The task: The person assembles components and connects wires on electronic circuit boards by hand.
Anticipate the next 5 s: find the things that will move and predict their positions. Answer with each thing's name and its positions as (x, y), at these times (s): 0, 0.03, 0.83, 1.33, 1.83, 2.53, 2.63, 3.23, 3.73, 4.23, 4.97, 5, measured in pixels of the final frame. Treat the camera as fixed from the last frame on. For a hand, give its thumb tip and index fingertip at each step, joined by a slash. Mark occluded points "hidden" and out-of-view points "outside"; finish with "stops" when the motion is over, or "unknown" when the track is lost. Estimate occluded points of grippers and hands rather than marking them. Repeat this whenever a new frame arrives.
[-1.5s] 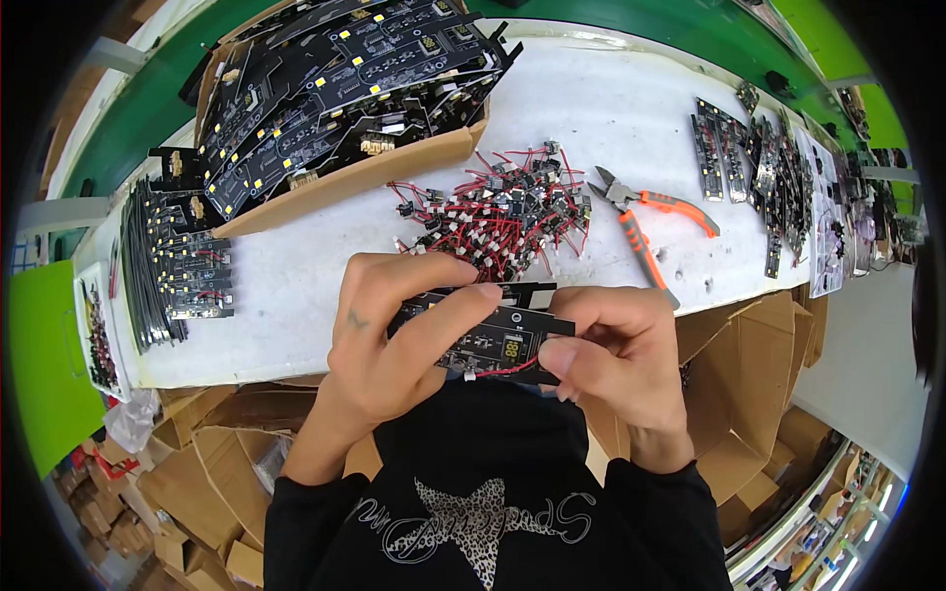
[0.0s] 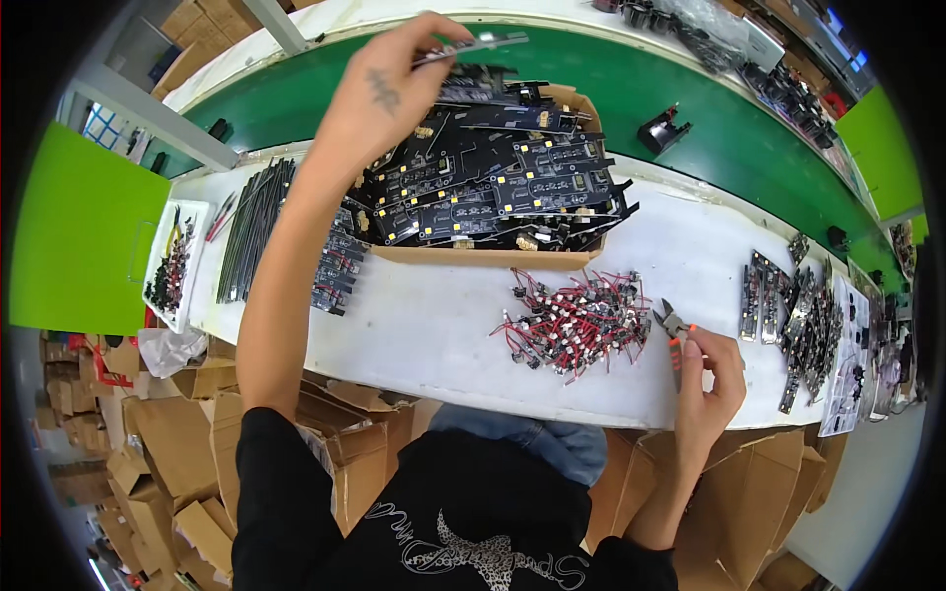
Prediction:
black circuit boards: (470, 56) (479, 64) (599, 219) (642, 102) (612, 113) (605, 117) (605, 117) hidden hidden hidden hidden hidden
pair of black circuit boards: (752, 301) (752, 301) (752, 301) hidden hidden hidden hidden (762, 290) (767, 300) (773, 311) (595, 377) (590, 380)
left hand: (453, 65)/(466, 47) (455, 68)/(470, 48) (552, 218)/(571, 215) (555, 373)/(579, 363) (510, 370)/(523, 358) (509, 371)/(522, 359) (506, 369)/(518, 357) (503, 369)/(514, 359) (512, 377)/(526, 365) (614, 424)/(629, 352) (581, 413)/(603, 380) (577, 418)/(599, 385)
right hand: (692, 346)/(694, 335) (693, 346)/(695, 336) (709, 316)/(709, 248) (660, 95)/(666, 91) (623, 85)/(631, 84) (595, 88)/(611, 92) (636, 77)/(648, 87) (738, 301)/(769, 292) (743, 316)/(773, 294) (762, 331)/(775, 315) (635, 391)/(644, 370) (628, 398)/(636, 380)

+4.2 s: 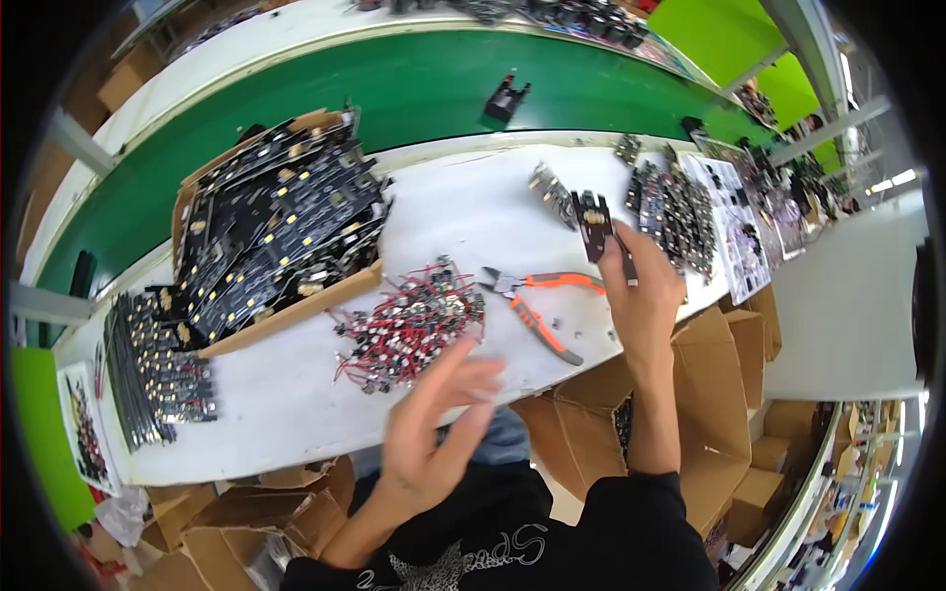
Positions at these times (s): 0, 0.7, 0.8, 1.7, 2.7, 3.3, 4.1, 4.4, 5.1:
pair of black circuit boards: (599, 229) (424, 393) (423, 396) (403, 428) (400, 427) (410, 454) (376, 424) (375, 390) (384, 388)
left hand: (486, 414)/(465, 340) (446, 419)/(454, 377) (446, 425)/(454, 383) (418, 460)/(414, 407) (419, 461)/(415, 410) (412, 483)/(409, 455) (399, 459)/(391, 412) (403, 411)/(377, 352) (416, 432)/(365, 349)
right hand: (612, 247)/(618, 226) (483, 377)/(482, 353) (480, 387)/(479, 366) (478, 444)/(483, 436) (457, 310)/(446, 288) (458, 447)/(464, 432) (463, 317)/(450, 284) (442, 401)/(425, 344) (447, 387)/(437, 348)

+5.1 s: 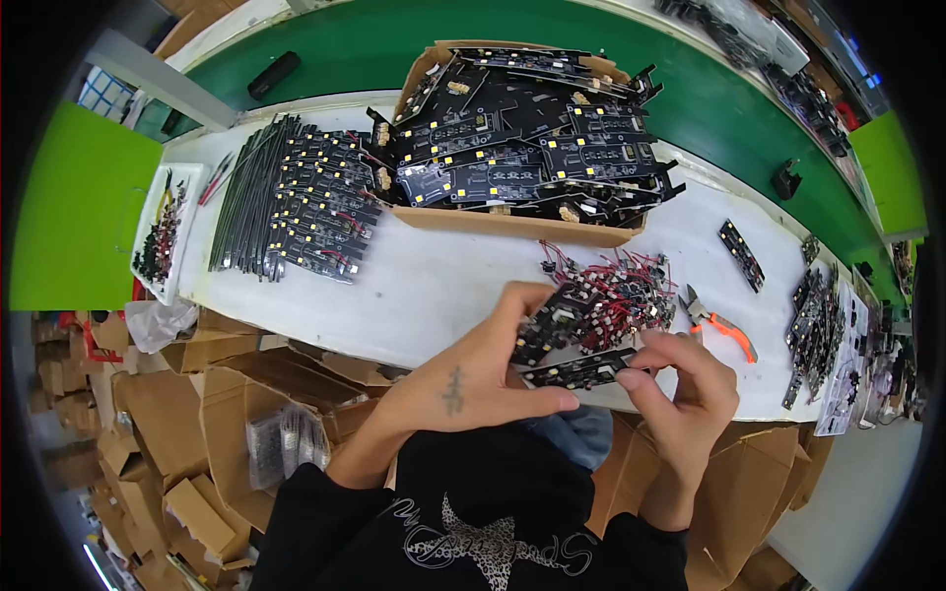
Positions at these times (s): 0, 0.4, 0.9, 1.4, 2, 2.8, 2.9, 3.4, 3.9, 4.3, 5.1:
pair of black circuit boards: (569, 343) (462, 227) (593, 122) (483, 118) (454, 186) hidden hidden hidden hidden hidden hidden
black circuit board: (742, 254) (742, 254) (742, 254) (742, 254) (742, 254) (707, 323) (695, 361) (645, 389) (600, 406) (525, 363) (420, 10)
left hand: (573, 398)/(559, 297) (486, 275)/(474, 212) (575, 136)/(610, 78) (479, 137)/(513, 94) (436, 194)/(462, 158) (660, 357)/(741, 304) (650, 368)/(736, 318) (604, 393)/(672, 353) (567, 412)/(630, 368) (514, 390)/(557, 313) (436, 41)/outside
right hand: (620, 371)/(640, 333) (654, 342)/(668, 317) (659, 349)/(667, 330) (680, 346)/(681, 332) (714, 347)/(710, 333) (704, 348)/(741, 318) (682, 372)/(724, 335) (655, 409)/(676, 405) (626, 419)/(640, 415) (669, 329)/(670, 311) (659, 325)/(665, 302)

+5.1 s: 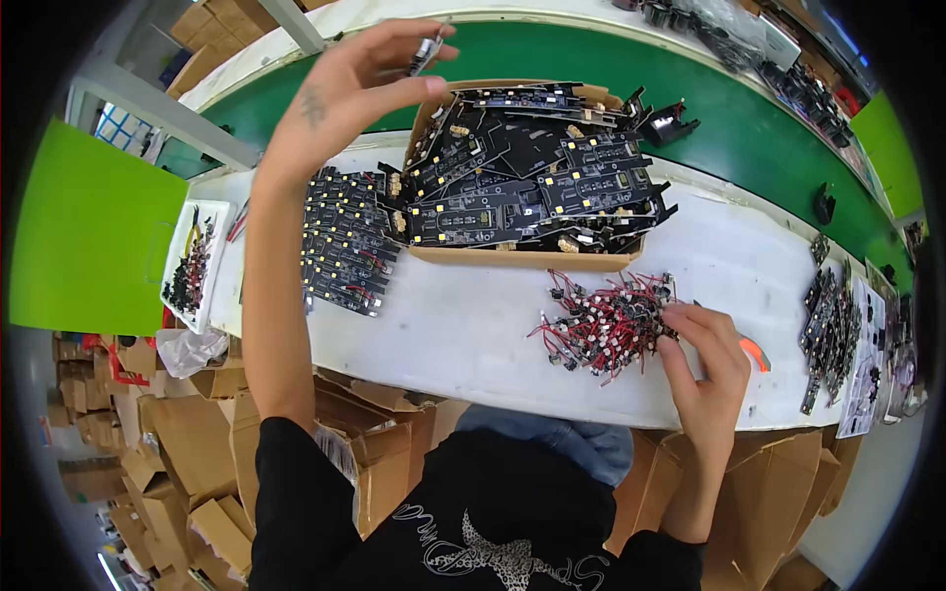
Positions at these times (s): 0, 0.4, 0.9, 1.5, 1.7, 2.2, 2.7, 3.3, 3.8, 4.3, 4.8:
black circuit board: (424, 56) (421, 90) (415, 92) (415, 98) (426, 96) (418, 94) stops
black circuit board: hidden hidden hidden hidden hidden hidden hidden (830, 266) (862, 274) (759, 278) (668, 371)
left hand: (440, 89)/(446, 39) (438, 115)/(438, 83) (427, 107)/(428, 80) (425, 105)/(427, 80) (413, 106)/(414, 79) (393, 103)/(389, 68) (387, 294)/(378, 262) (555, 404)/(572, 393) (560, 408)/(575, 399) (563, 410)/(581, 395) (670, 451)/(667, 342)
right hand: (668, 344)/(673, 321) (684, 357)/(688, 333) (688, 351)/(691, 331) (739, 361)/(739, 346) (757, 357)/(759, 342) (844, 314)/(852, 314) (812, 241)/(827, 246) (827, 274)/(838, 264) (861, 268)/(868, 261) (767, 303)/(768, 273) (666, 382)/(691, 335)

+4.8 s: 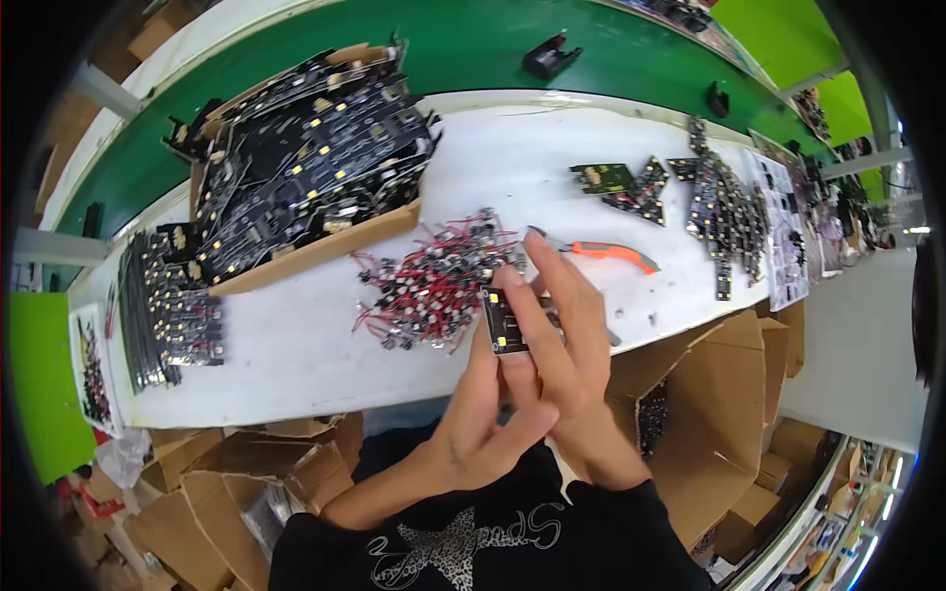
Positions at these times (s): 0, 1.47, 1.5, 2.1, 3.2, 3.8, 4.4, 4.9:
black circuit board: (507, 318) (450, 404) (450, 405) (448, 408) (141, 195) (162, 178) (170, 177) (180, 162)
small component with red wire: hidden hidden hidden (476, 425) (531, 257) (537, 257) (480, 188) hidden
left hand: (544, 405)/(499, 285) (454, 425)/(487, 376) (455, 428)/(488, 379) (460, 439)/(472, 376) (174, 195)/(166, 151) (190, 185)/(185, 147) (186, 169)/(184, 142) (185, 99)/(200, 78)
right hand: (512, 329)/(517, 270) (485, 419)/(505, 410) (485, 421)/(505, 412) (494, 426)/(496, 420) (546, 266)/(543, 253) (547, 271)/(543, 258) (506, 210)/(498, 185) (494, 259)/(483, 229)

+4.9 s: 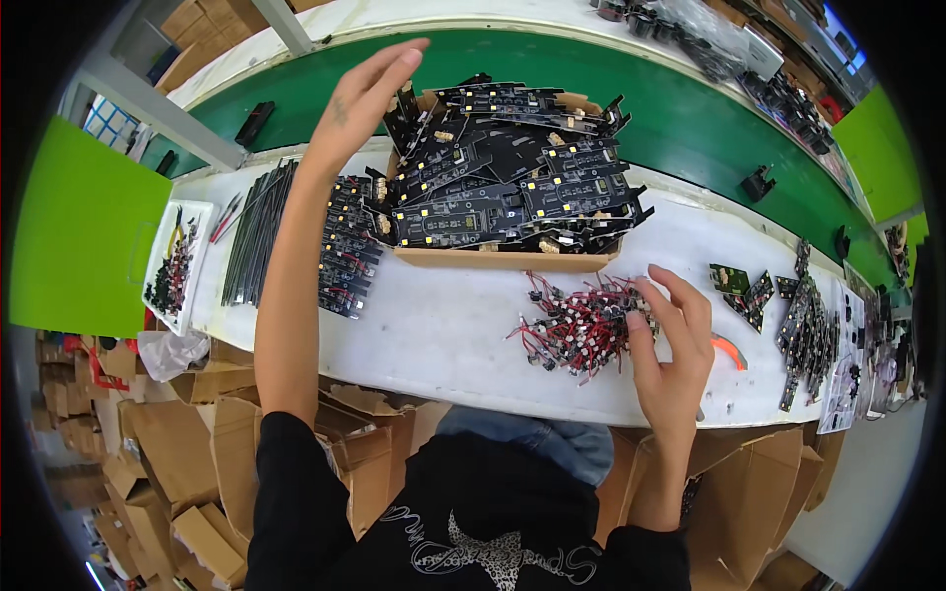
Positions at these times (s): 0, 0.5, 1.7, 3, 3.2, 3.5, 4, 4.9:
dark green circuit board: (729, 281) (729, 281) (772, 310) (556, 313) (553, 322) (539, 326) (604, 346) (604, 390)
black circuit board: (754, 300) (754, 300) (767, 267) (529, 331) (529, 336) (515, 341) (565, 364) (553, 374)
left hand: (412, 59)/(419, 46) (398, 69)/(426, 62) (605, 401)/(621, 329) (553, 322)/(576, 303) (548, 330)/(567, 314) (540, 338)/(555, 310) (595, 375)/(608, 358) (560, 387)/(569, 354)
right hand: (641, 317)/(644, 290) (666, 336)/(674, 307) (774, 308)/(767, 310) (618, 379)/(637, 338) (617, 383)/(633, 353) (661, 391)/(675, 374) (601, 396)/(625, 372) (633, 404)/(643, 389)

